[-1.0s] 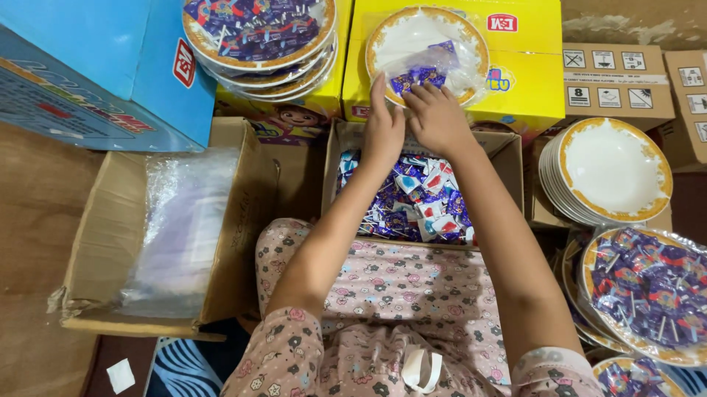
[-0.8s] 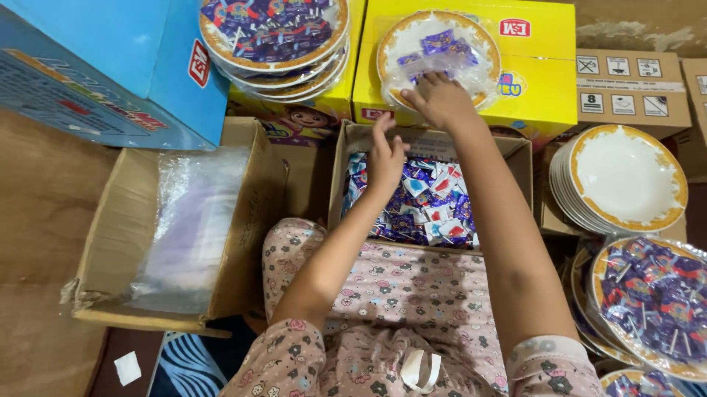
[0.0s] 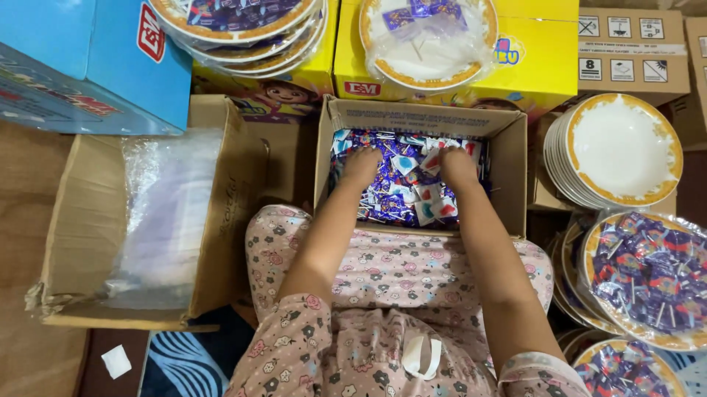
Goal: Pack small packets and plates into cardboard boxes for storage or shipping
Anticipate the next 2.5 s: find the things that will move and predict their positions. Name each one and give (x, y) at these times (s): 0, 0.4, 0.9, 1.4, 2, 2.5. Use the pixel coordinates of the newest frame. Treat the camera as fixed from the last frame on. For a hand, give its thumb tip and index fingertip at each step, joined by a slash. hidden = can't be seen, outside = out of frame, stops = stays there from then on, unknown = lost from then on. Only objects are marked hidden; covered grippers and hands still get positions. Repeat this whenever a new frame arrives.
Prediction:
red and white lollipop packet: hidden hidden hidden (425, 166) (419, 168) (422, 151)
small white candy packet: hidden hidden hidden hidden (389, 175) (396, 162)
left hand: (375, 163)/(378, 161) (379, 174)/(383, 165) (379, 186)/(380, 170) (396, 186)/(400, 177) (388, 181)/(387, 172) (395, 172)/(395, 163)
right hand: (446, 161)/(445, 159) (434, 173)/(433, 164) (422, 174)/(425, 167) (428, 166)/(426, 159) (423, 168)/(423, 160) (430, 151)/(427, 147)

